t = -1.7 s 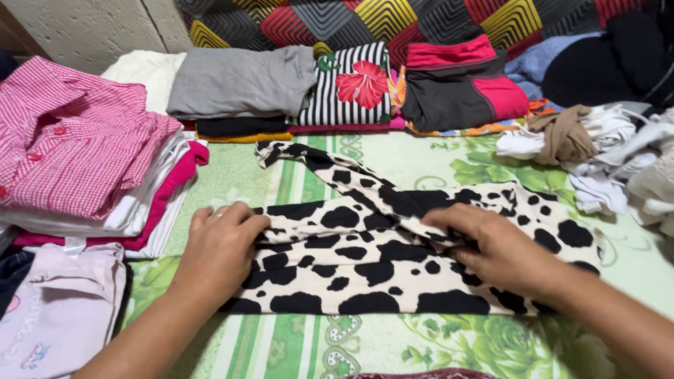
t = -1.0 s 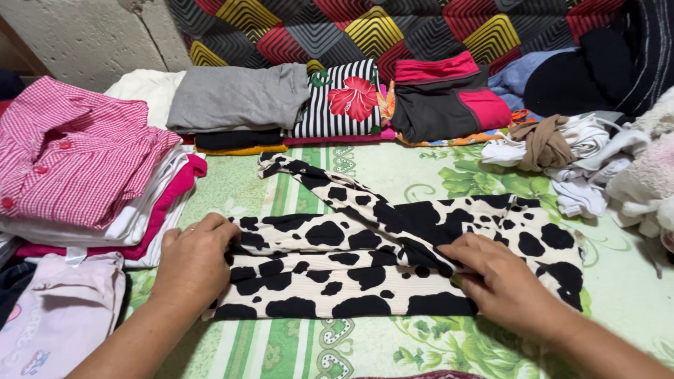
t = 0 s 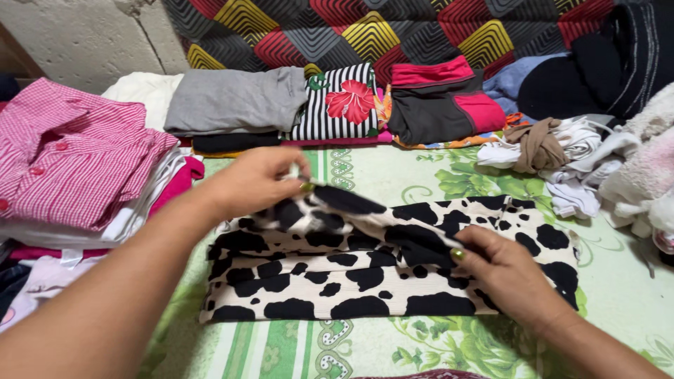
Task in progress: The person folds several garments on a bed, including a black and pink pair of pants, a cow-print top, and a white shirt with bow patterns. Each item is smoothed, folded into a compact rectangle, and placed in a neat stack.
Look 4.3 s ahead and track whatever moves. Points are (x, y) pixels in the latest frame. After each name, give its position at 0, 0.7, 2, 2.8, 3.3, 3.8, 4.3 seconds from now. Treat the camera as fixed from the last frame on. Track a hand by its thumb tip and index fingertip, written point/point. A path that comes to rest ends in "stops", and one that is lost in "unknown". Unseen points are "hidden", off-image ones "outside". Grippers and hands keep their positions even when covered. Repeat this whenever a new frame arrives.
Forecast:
left hand: (303, 187)/(302, 182) (253, 220)/(246, 227) (298, 233)/(298, 221) (342, 236)/(338, 230) (393, 242)/(374, 215) (410, 233)/(395, 216) (407, 226)/(391, 206)
right hand: (458, 259)/(450, 251) (469, 243)/(467, 250) (499, 190)/(492, 180) (433, 236)/(427, 233) (445, 218)/(423, 197) (441, 207)/(430, 191) (468, 207)/(448, 201)

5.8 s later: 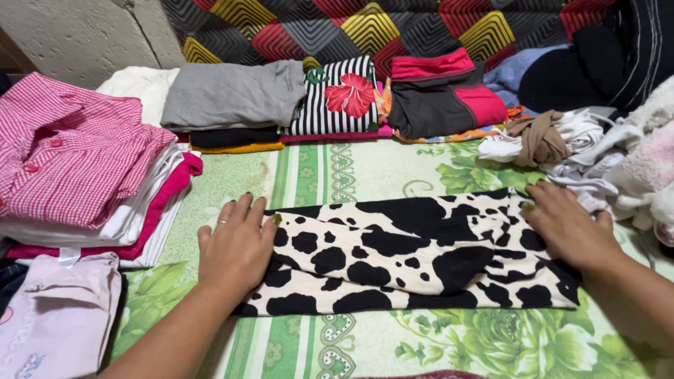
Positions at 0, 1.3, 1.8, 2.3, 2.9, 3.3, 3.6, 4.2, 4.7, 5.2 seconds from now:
cow-print top: (398, 255) (385, 237) (395, 238) (384, 235) (434, 228) (455, 215) (484, 225) (486, 224) (482, 218) (473, 219)
left hand: (270, 220)/(258, 199) (270, 217)/(256, 195) (302, 224)/(298, 199) (244, 222)/(207, 216) (325, 177)/(329, 172) (399, 166)/(395, 139) (460, 236)/(441, 188) (458, 246)/(435, 191) (462, 247)/(428, 186) (437, 239)/(404, 186)
right hand: (533, 210)/(539, 191) (503, 213)/(502, 182) (442, 225)/(440, 190) (413, 177)/(415, 154) (382, 180)/(352, 187) (492, 193)/(485, 170) (561, 220)/(562, 196) (456, 245)/(446, 206) (463, 209)/(463, 174) (458, 198)/(462, 183)

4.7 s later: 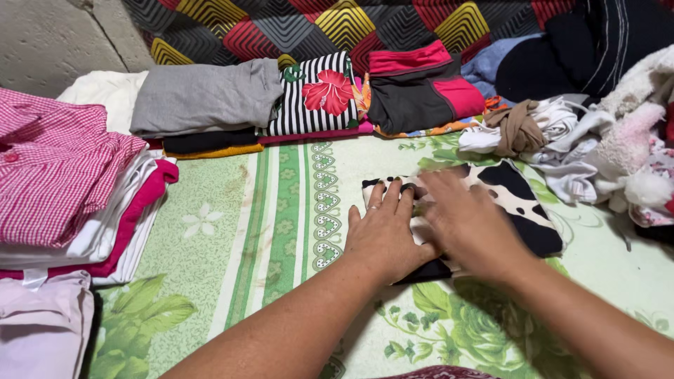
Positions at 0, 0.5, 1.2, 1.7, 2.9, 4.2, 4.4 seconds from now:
cow-print top: (461, 219) (453, 220) (465, 228) (460, 222) (372, 214) (375, 218) (383, 220)
left hand: (443, 249)/(408, 188) (418, 242)/(384, 189) (420, 261)/(382, 201) (384, 201)/(381, 206) (392, 222)/(395, 186) (370, 211)/(360, 172) (387, 230)/(379, 192)
right hand: (443, 211)/(443, 175) (438, 199)/(442, 184) (429, 238)/(420, 208) (415, 211)/(427, 192) (401, 179)/(395, 163) (396, 181)/(398, 157) (385, 212)/(383, 182)

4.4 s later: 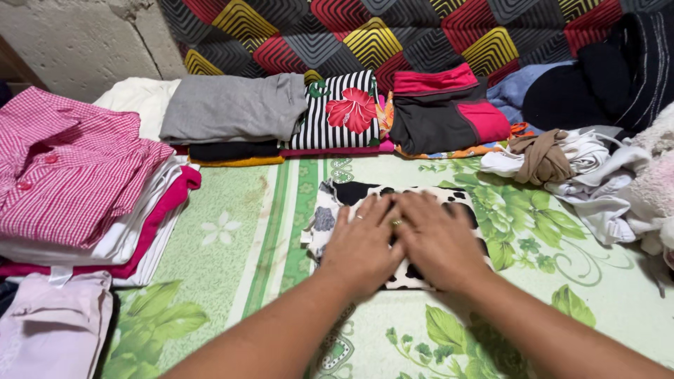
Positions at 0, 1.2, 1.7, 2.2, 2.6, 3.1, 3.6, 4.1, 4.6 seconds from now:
cow-print top: (398, 234) (395, 228) (381, 240) (310, 238) (263, 285) (270, 220) (291, 237) (205, 69) (274, 99)
left hand: (403, 244)/(395, 205) (322, 293)/(329, 279) (378, 244)/(414, 275) (262, 212)/(292, 206) (204, 287)/(228, 260) (161, 207)/(198, 212) (237, 259)/(206, 213) (131, 61)/(131, 27) (260, 247)/(260, 214)
right hand: (401, 225)/(399, 195) (461, 234)/(477, 212) (434, 264)/(417, 265) (411, 239)/(342, 239) (326, 245)/(311, 249) (316, 237)/(300, 234) (367, 222)/(392, 195) (265, 73)/(267, 36) (315, 222)/(309, 199)

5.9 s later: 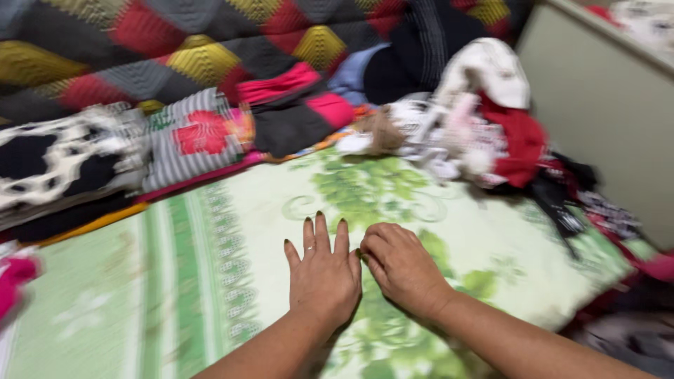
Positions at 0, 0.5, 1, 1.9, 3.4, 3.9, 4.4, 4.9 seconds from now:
white shirt with bow patterns: (645, 21) (645, 21) (645, 21) (645, 21) outside outside (407, 116) (258, 206)
black garment with red trim: hidden (661, 54) (661, 54) (622, 81) (587, 42) (539, 46) (322, 184) (245, 273)
left hand: (354, 255)/(341, 221) (394, 258)/(389, 224) (409, 263)/(406, 226) (563, 84)/(554, 82) (537, 52)/(538, 34) (512, 40)/(513, 27) (252, 167)/(250, 154) (116, 278)/(54, 246)
right hand: (365, 260)/(367, 252) (420, 273)/(410, 242) (427, 269)/(417, 238) (607, 100)/(609, 68) (579, 45)/(582, 45) outside (320, 148)/(315, 148) (302, 220)/(289, 178)

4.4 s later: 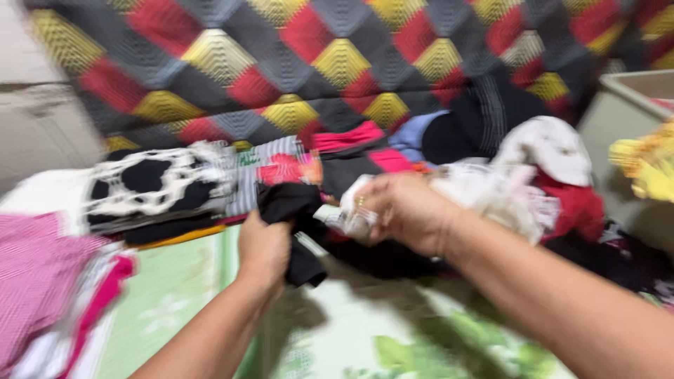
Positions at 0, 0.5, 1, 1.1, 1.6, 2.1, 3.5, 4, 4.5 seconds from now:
white shirt with bow patterns: (453, 198) (305, 243) (314, 239) (300, 245) (245, 252) (207, 237) (205, 256) (232, 270) (197, 220)
black garment with red trim: (353, 242) (262, 306) (262, 306) (262, 306) (264, 309) (220, 314) (355, 218) (233, 277) (233, 277)
left hand: (294, 209)/(297, 197) (163, 274)/(132, 235) (201, 279)/(207, 266) (195, 269)/(200, 262) (186, 247)/(190, 237) (49, 236)/(41, 211) (130, 323)/(95, 303) (94, 328)/(100, 317) outside/(16, 209)
right hand: (360, 207)/(356, 206) (334, 269)/(334, 224) (408, 165)/(404, 168) (391, 177)/(393, 181) (288, 264)/(281, 233) (289, 260)/(279, 219) (345, 229)/(343, 212) (361, 254)/(355, 243) (355, 170)/(345, 164)

